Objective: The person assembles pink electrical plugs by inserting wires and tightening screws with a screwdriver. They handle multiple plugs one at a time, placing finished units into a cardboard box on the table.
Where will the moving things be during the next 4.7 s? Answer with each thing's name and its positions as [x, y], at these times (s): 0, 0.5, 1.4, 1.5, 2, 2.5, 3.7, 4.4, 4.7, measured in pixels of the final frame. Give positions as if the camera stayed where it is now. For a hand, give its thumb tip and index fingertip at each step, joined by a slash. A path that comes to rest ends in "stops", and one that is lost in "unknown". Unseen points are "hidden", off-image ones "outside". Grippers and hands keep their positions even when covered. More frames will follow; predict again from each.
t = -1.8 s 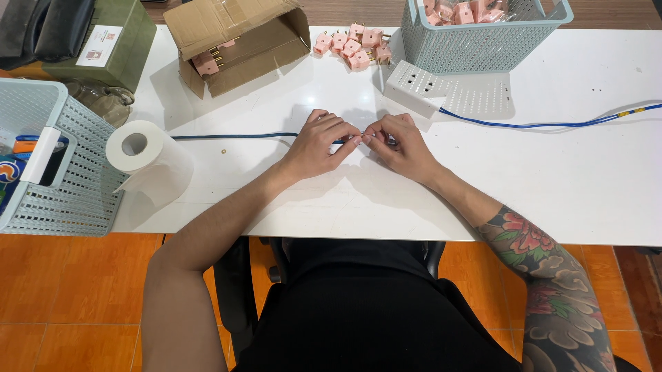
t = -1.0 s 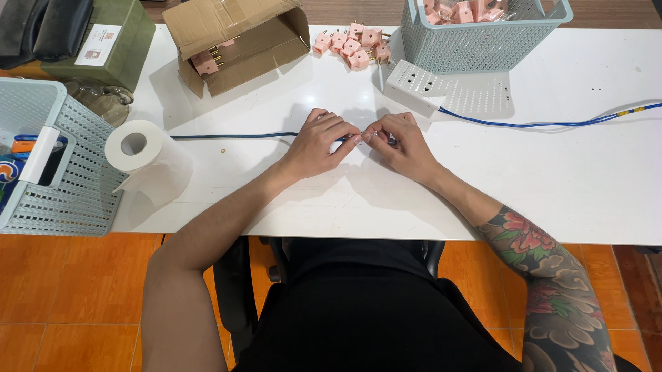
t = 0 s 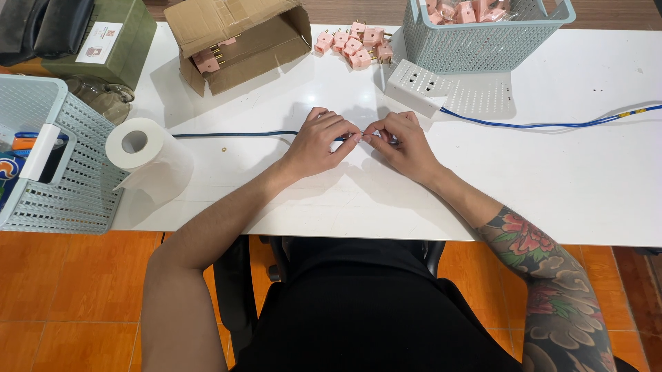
dark blue cable: [262, 134] [262, 132] [256, 128] [255, 128] stops
pink two-pin plug: [360, 59] [360, 59] [360, 59] [360, 59] [359, 65] [354, 77] [352, 118] [345, 112] [346, 109]
left hand: [358, 139]/[358, 135] [358, 140]/[358, 136] [341, 114]/[339, 113] [336, 109]/[336, 107] [327, 104]/[332, 102] [330, 105]/[333, 103] [353, 130]/[352, 104] [349, 123]/[349, 96] [350, 124]/[350, 98]
right hand: [365, 139]/[366, 133] [366, 137]/[369, 135] [373, 112]/[372, 104] [374, 95]/[372, 88] [364, 81]/[360, 70] [352, 85]/[357, 72] [355, 130]/[353, 103] [368, 125]/[370, 95] [371, 142]/[379, 129]

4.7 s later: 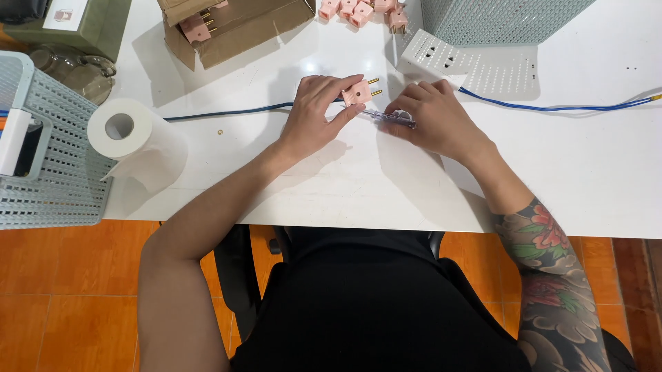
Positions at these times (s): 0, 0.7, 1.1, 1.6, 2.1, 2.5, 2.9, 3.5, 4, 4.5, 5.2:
clear tester screwdriver: [387, 118] [431, 66] [391, 102] [385, 107] [380, 111] [379, 115] [385, 107] [384, 111] [380, 118] [384, 111] [435, 65]
pink two-pin plug: [357, 93] [367, 124] [367, 130] [366, 131] [369, 130] [369, 129] [368, 128] [368, 128] [368, 129] [368, 127] [363, 109]
left hand: [360, 108]/[361, 79] [368, 136]/[371, 115] [370, 137]/[366, 122] [368, 138]/[367, 120] [368, 138]/[367, 122] [369, 138]/[367, 122] [368, 138]/[368, 121] [368, 138]/[368, 120] [368, 137]/[368, 120] [367, 136]/[368, 118] [361, 113]/[365, 103]
right hand: [382, 128]/[390, 113] [417, 74]/[421, 69] [389, 108]/[393, 85] [378, 116]/[387, 93] [376, 114]/[378, 94] [376, 110]/[374, 98] [387, 101]/[378, 85] [388, 107]/[378, 91] [383, 116]/[376, 97] [387, 110]/[377, 82] [444, 59]/[453, 43]

